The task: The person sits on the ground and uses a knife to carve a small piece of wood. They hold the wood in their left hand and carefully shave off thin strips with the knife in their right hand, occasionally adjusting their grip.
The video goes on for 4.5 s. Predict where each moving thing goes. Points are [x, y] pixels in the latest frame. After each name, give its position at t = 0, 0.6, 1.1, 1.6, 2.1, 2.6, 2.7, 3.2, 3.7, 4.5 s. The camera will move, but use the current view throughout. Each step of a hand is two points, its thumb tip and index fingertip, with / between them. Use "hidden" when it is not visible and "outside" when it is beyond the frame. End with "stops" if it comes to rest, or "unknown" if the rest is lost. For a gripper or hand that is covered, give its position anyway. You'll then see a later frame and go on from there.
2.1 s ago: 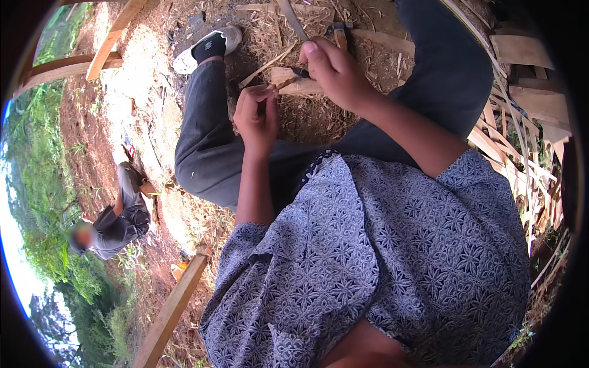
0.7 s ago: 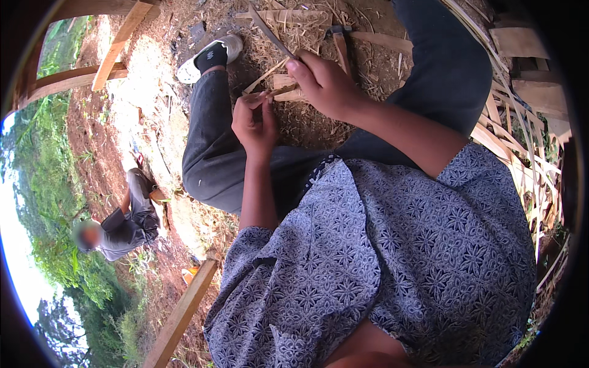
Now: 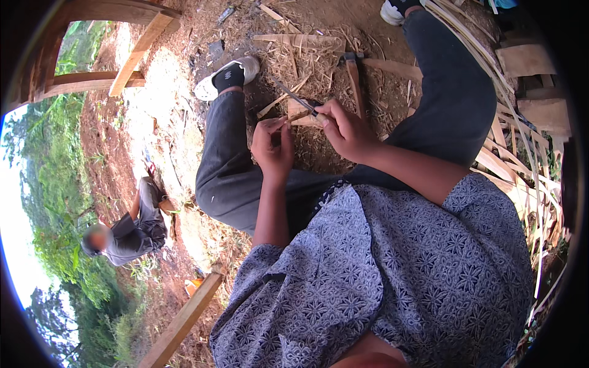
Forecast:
carving knife: [308, 107] [298, 97] [305, 96] [317, 121] [306, 101] [324, 123] [313, 119] [308, 101] [315, 120] [313, 119]
right hand: [326, 124]/[323, 114] [312, 114]/[311, 102] [321, 114]/[318, 101] [329, 126]/[326, 117] [322, 116]/[317, 101] [328, 120]/[323, 108] [326, 125]/[322, 115] [319, 116]/[313, 102] [325, 123]/[324, 112] [324, 125]/[318, 118]

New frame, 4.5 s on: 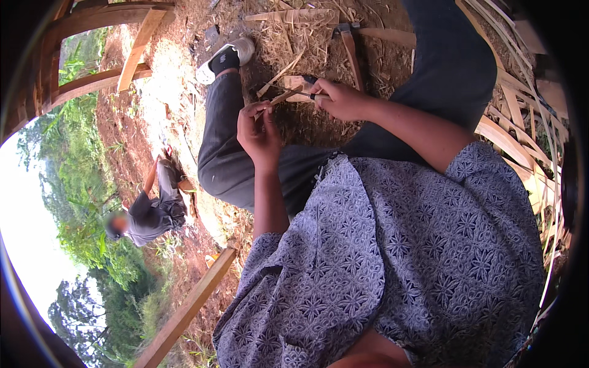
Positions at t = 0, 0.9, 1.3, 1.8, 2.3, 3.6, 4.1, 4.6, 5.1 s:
carving knife: [308, 95] [310, 98] [295, 91] [291, 86] [288, 93] [304, 100] [306, 76] [284, 92] [294, 105]
right hand: [319, 101]/[314, 94] [314, 101]/[310, 92] [303, 97]/[299, 87] [302, 97]/[296, 84] [299, 102]/[296, 92] [307, 102]/[305, 89] [310, 86]/[311, 80] [294, 98]/[291, 89] [303, 109]/[298, 104]

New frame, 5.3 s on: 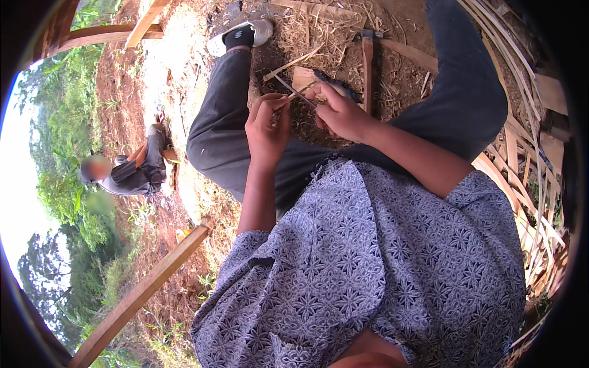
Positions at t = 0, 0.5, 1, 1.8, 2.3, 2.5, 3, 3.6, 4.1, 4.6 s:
carving knife: [309, 102] [310, 103] [306, 93] [367, 64] [329, 69] [305, 50] [310, 62] [311, 65] [292, 57] [299, 57]
small flat wood strip: [296, 94] [303, 95] [294, 89] [289, 68] [283, 78] stops
left hand: [284, 103]/[283, 100] [294, 107]/[292, 105] [287, 99]/[284, 97] [286, 69]/[282, 69] [268, 69]/[267, 63] [268, 66]/[264, 60] [271, 64]/[269, 61] [270, 68]/[267, 65] [267, 67]/[264, 64] [263, 67]/[262, 64]
right hand: [314, 109]/[311, 102] [317, 109]/[321, 101] [313, 99]/[320, 95] [358, 64]/[363, 64] [328, 82]/[330, 70] [306, 62]/[310, 60] [309, 63]/[317, 69] [310, 75]/[322, 74] [294, 66]/[308, 62] [305, 67]/[316, 65]

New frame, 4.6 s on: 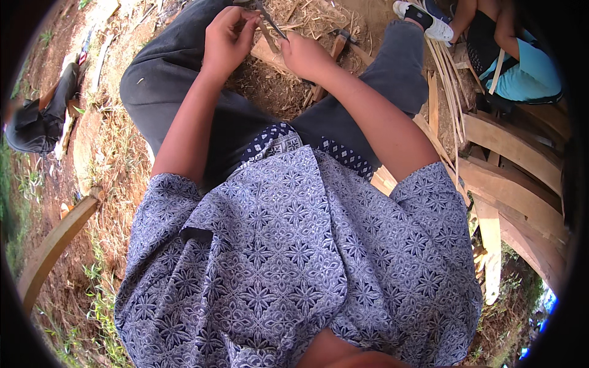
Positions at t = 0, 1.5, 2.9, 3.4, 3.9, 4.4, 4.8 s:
carving knife: [280, 32] [347, 53] hidden [349, 61] stops
small flat wood strip: [268, 37] [260, 23] [283, 49] [292, 52] [283, 32] [285, 64] [298, 58]
blue-handled chisel: [161, 166] [161, 166] [158, 165] [248, 47] [261, 40] [282, 45] [301, 42]
left hand: [254, 20]/[254, 17] [244, 28]/[240, 31] [165, 162]/[158, 161] [236, 29]/[252, 47] [247, 32]/[259, 38] [268, 54]/[268, 41] [276, 45]/[284, 34]
right hand: [284, 42]/[291, 47] [340, 52]/[356, 50] [301, 54]/[302, 54] [292, 51]/[287, 55] [291, 49]/[292, 44] [296, 61]/[286, 55] [354, 28]/[319, 45]

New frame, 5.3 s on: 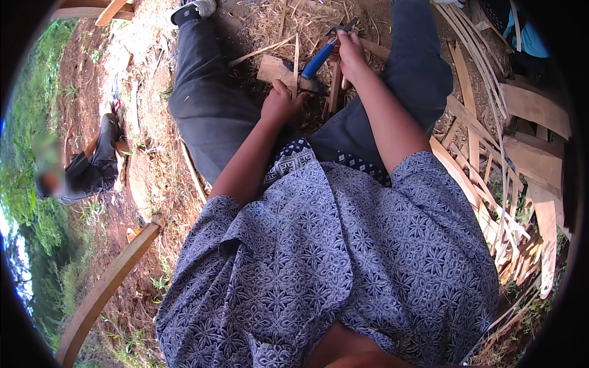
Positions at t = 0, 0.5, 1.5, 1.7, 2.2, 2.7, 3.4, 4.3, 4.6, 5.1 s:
blue-handled chisel: [328, 50] [321, 98] [320, 103] [320, 106] [318, 112] [313, 99] [321, 108] [314, 98] [340, 35] [327, 105]
left hand: [306, 97]/[285, 87] [301, 98]/[291, 101] [304, 98]/[304, 98] [304, 100]/[304, 100] [310, 105]/[307, 105] [303, 100]/[301, 102] [305, 101]/[302, 105] stops
right hand: [340, 31]/[336, 34] [298, 75]/[296, 66] [304, 77]/[304, 70] [303, 78]/[303, 72] [301, 78]/[301, 73] [300, 64]/[301, 61] [301, 78]/[302, 74] [309, 53]/[313, 49] [329, 7]/[333, 6] [305, 76]/[307, 74]

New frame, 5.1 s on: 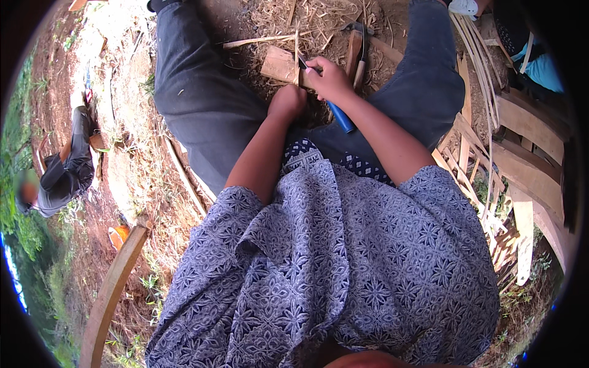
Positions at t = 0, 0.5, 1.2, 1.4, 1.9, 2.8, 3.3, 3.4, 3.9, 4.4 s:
small flat wood strip: [296, 61] [298, 62] [302, 64] [297, 67] [300, 66] [307, 68] [302, 71] [301, 71] [299, 68] [289, 64]
blue-handled chisel: [332, 105] [325, 106] [365, 16] [366, 25] [334, 111] [341, 53] [359, 86] [354, 83] [347, 73] [331, 59]
left hand: [302, 93]/[295, 98] [303, 96]/[299, 101] [302, 95]/[295, 101] [302, 99]/[295, 107] [305, 96]/[296, 104] [308, 98]/[298, 105] [302, 100]/[297, 109] [300, 100]/[297, 111] [304, 96]/[301, 107] [285, 89]/[277, 80]
right hand: [307, 70]/[307, 67] [303, 70]/[305, 65] outside outside [309, 73]/[310, 69] [346, 10]/[351, 7] [329, 48]/[330, 45] [326, 47]/[327, 43] [332, 40]/[330, 40] [333, 46]/[336, 39]

